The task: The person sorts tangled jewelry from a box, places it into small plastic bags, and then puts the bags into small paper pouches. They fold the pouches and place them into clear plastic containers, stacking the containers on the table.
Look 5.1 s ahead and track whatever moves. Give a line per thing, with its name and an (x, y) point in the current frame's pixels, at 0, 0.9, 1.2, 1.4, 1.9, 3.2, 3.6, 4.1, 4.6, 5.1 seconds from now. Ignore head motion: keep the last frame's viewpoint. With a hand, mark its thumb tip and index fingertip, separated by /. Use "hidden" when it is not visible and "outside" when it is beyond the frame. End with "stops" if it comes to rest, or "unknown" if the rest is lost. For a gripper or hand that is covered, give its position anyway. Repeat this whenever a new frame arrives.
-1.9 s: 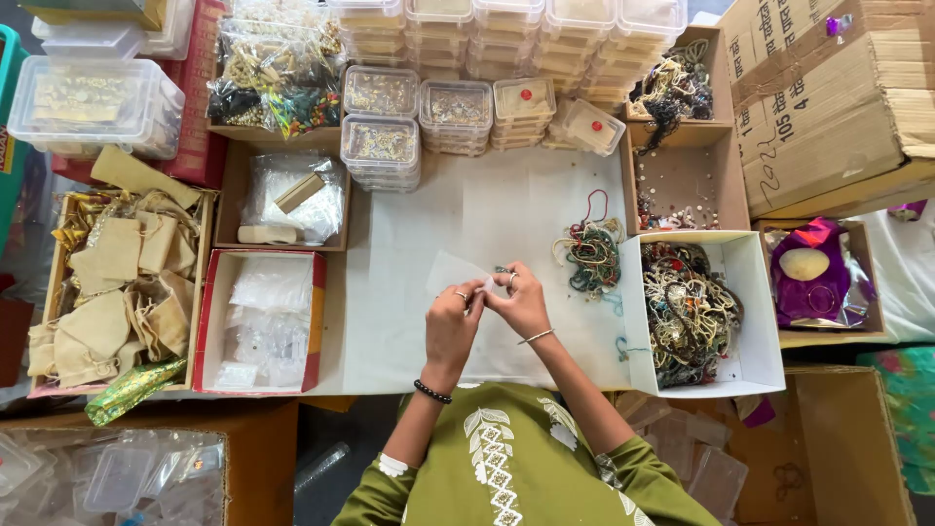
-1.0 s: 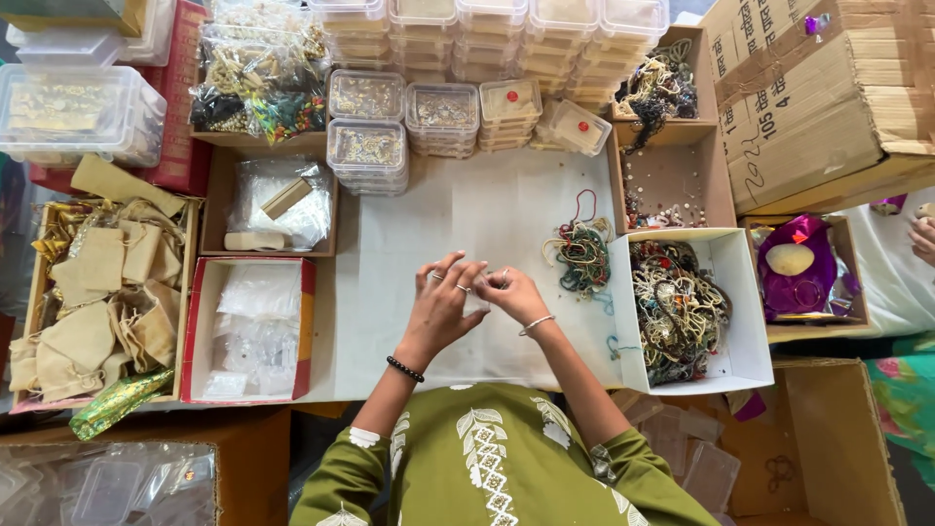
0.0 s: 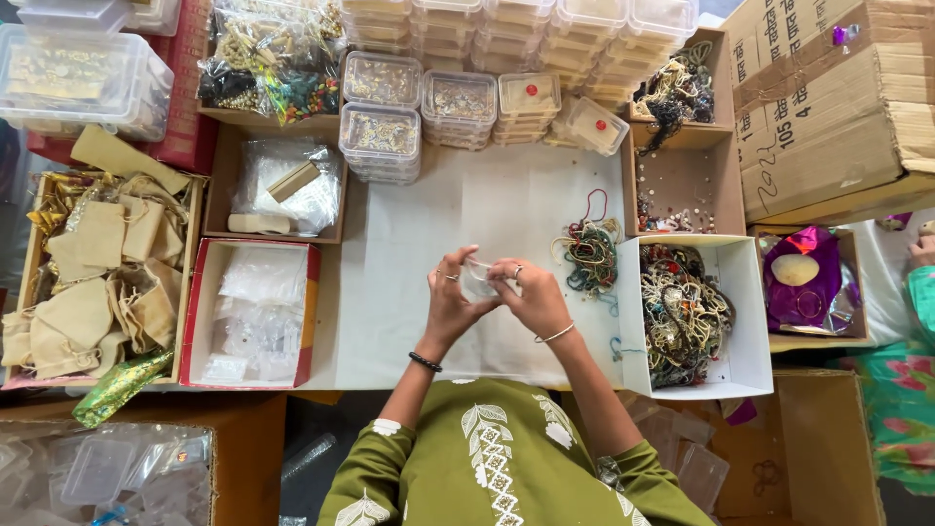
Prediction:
small clear zip bag: (478, 282) (496, 264) (503, 267) (497, 281) (491, 276) (524, 287) (538, 294) (510, 296) stops
dark green bead necklace: (492, 281) (497, 283) (496, 280) (494, 290) (487, 280) (520, 288) (534, 293) (504, 297) (511, 296) hidden
beige drawstring pouch: hidden hidden hidden hidden hidden (159, 305) (426, 258) (429, 260) (484, 276) (485, 278)
left hand: (504, 298)/(473, 249) (495, 285)/(502, 271) (493, 279)/(496, 266) (475, 280)/(492, 267) (474, 274)/(478, 251) (177, 306)/(175, 312) (449, 297)/(435, 285) (443, 288)/(438, 290) (500, 286)/(498, 284) (511, 291)/(508, 286)
right hand: (495, 284)/(495, 274) (521, 253)/(517, 253) (513, 269)/(511, 266) (518, 271)/(514, 266) (516, 281)/(499, 276) (531, 286)/(533, 286) (545, 296)/(547, 299) (520, 296)/(513, 297) (514, 301)/(520, 296) (512, 294)/(518, 293)

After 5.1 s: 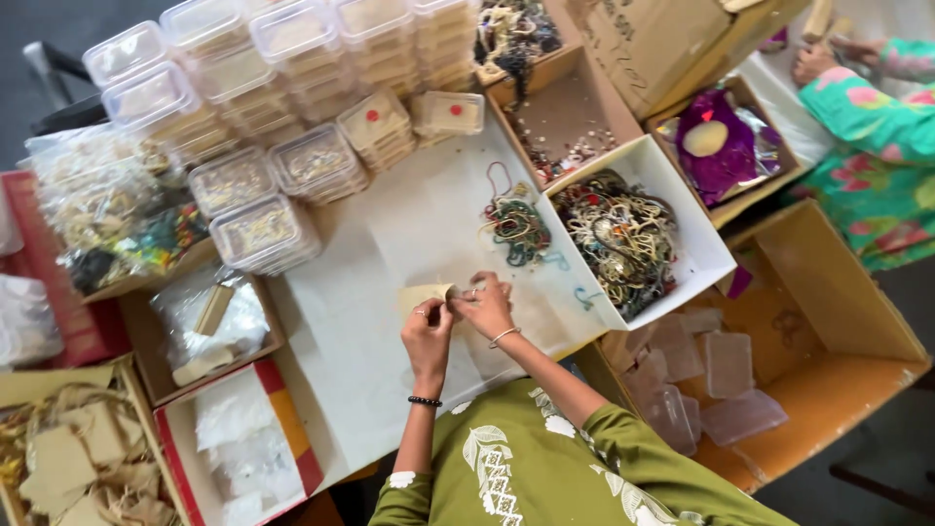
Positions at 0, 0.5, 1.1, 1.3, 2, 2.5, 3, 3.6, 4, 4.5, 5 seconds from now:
beige drawstring pouch: (424, 302) (426, 289) (437, 305) (433, 312) (427, 298) (427, 298) (432, 298) (432, 297) (434, 289) (437, 294) (451, 311)
left hand: (445, 306)/(441, 302) (413, 310)/(414, 309) (439, 322)/(440, 321) (415, 328)/(433, 329) (409, 345)/(405, 332) (409, 342)/(413, 336) (420, 334)/(421, 327) (443, 342)/(440, 329) (431, 315)/(431, 310) (436, 320)/(432, 311) (432, 313)/(428, 314)
right hand: (456, 302)/(461, 297) (453, 290)/(445, 294) (481, 314)/(462, 304) (451, 315)/(445, 303) (487, 310)/(467, 300) (475, 304)/(473, 298) (461, 304)/(455, 300) (457, 330)/(452, 326) (454, 303)/(448, 304) (460, 303)/(454, 295) (452, 300)/(463, 288)

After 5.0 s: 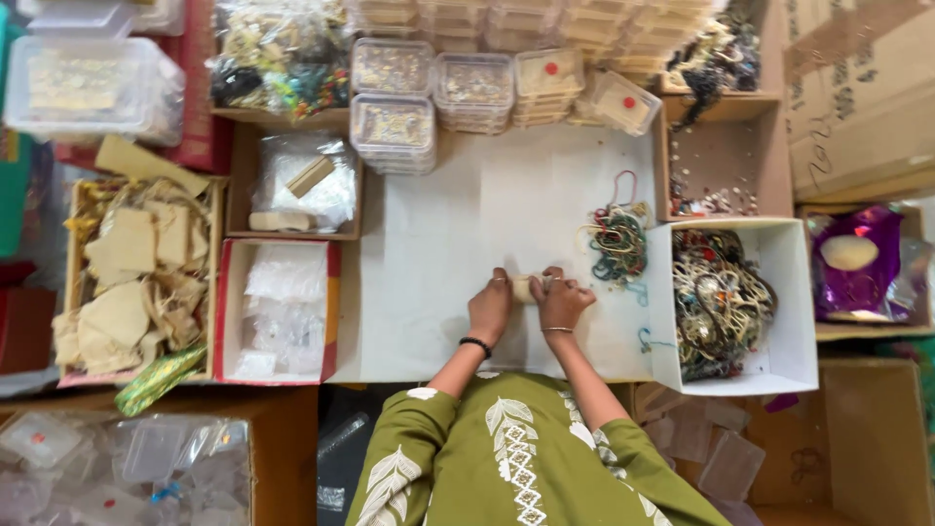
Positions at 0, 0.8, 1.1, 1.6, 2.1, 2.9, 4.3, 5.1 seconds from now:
beige drawstring pouch: (523, 289) (540, 284) (528, 283) (555, 282) (562, 291) (532, 300) (578, 299) (560, 307)
clear plastic container with red sticker: (152, 453) (152, 453) (152, 453) (152, 453) (152, 453) (178, 470) (567, 302) (538, 296)
left hand: (507, 281)/(502, 279) (518, 282)/(515, 266) (507, 293)/(499, 269) (334, 398)/(336, 390) (275, 451)/(263, 440) (225, 444)/(227, 447) (541, 308)/(550, 249) (496, 263)/(550, 259)
right hand: (531, 279)/(546, 275) (540, 286)/(546, 279) (541, 284)/(546, 278) (568, 281)/(573, 278) (575, 289)/(585, 289) (549, 302)/(556, 305) (581, 298)/(576, 281) (556, 316)/(552, 304)

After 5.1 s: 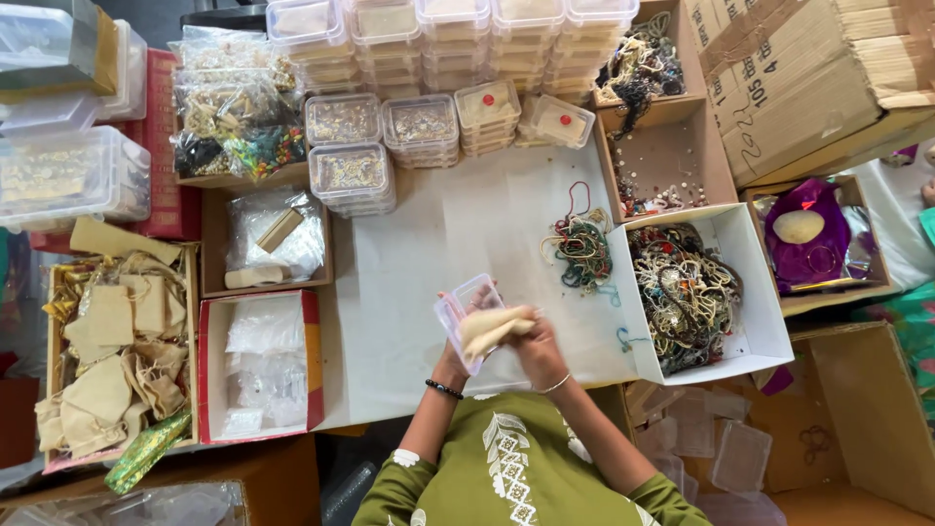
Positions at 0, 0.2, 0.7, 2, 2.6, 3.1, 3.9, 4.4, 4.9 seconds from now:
beige drawstring pouch: (494, 327) (483, 307) (472, 307) (489, 320) (559, 178) (563, 97) stops
clear plastic container with red sticker: (472, 320) (465, 324) (468, 307) (488, 319) (559, 179) (563, 97) stops
tangled bunch of green, red and pearl necklaces: (581, 250) (581, 250) (581, 250) (581, 250) (581, 250) (581, 250) (611, 260) (612, 236) (577, 248)
thin gold chain: hidden hidden hidden hidden hidden hidden hidden (550, 279) (490, 263)
left hand: (438, 295)/(491, 283) (445, 293)/(502, 287) (443, 302)/(481, 277) (480, 318)/(499, 300) (459, 299)/(470, 294) (454, 319)/(463, 314) (521, 322)/(523, 315) (535, 276)/(529, 272) (491, 271)/(470, 242)
right hand: (501, 338)/(494, 326) (507, 319)/(498, 310) (511, 358)/(473, 315) (503, 346)/(505, 298) (554, 199)/(587, 182) (593, 103)/(588, 120) (625, 253)/(629, 238) (659, 213)/(667, 194) (576, 267)/(575, 239)

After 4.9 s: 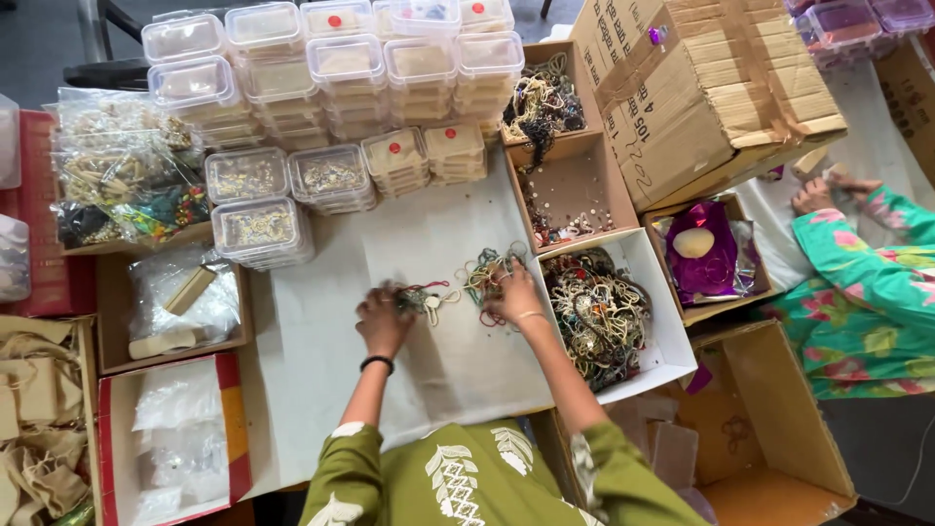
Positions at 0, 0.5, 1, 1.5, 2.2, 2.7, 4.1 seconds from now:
tangled bunch of green, red and pearl necklaces: (489, 279) (510, 247) (491, 248) stops
thin gold chain: (409, 300) (430, 295) (437, 298) (428, 309) (383, 287) (376, 309) (463, 374)
left hand: (410, 307)/(387, 281) (461, 269)/(462, 264) (452, 301)/(459, 298) (402, 280)/(432, 257) (339, 269)/(370, 240) (229, 302)/(225, 274) (548, 368)/(567, 359)
right hand: (493, 295)/(489, 269) (525, 235)/(528, 210) (506, 300)/(509, 296) (477, 288)/(467, 296) (401, 294)/(387, 277) (471, 297)/(461, 299) (441, 361)/(432, 353)

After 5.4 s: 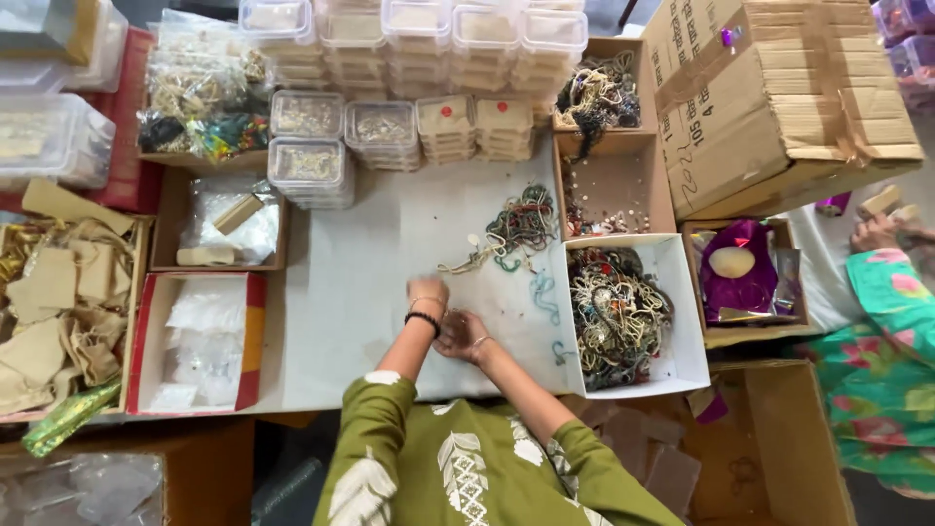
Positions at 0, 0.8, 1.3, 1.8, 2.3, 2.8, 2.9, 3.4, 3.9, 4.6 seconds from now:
thin gold chain: (432, 304) (447, 293) (430, 275) (419, 250) (424, 267) (435, 279) (446, 281) (460, 276) hidden hidden
left hand: (438, 295)/(435, 288) (420, 267)/(448, 272) (441, 264)/(440, 247) (418, 257)/(430, 243) (409, 244)/(423, 229) (417, 252)/(426, 244) (405, 262)/(417, 256) (370, 331)/(384, 322) (197, 363)/(166, 362) (172, 372)/(173, 375)
right hand: (452, 305)/(446, 311) (446, 275)/(450, 299) (434, 263)/(436, 260) (405, 222)/(407, 206) (400, 214)/(399, 190) (446, 253)/(432, 257) (453, 263)/(436, 262) (455, 256)/(443, 255) (472, 302)/(475, 318) (470, 321)/(468, 325)

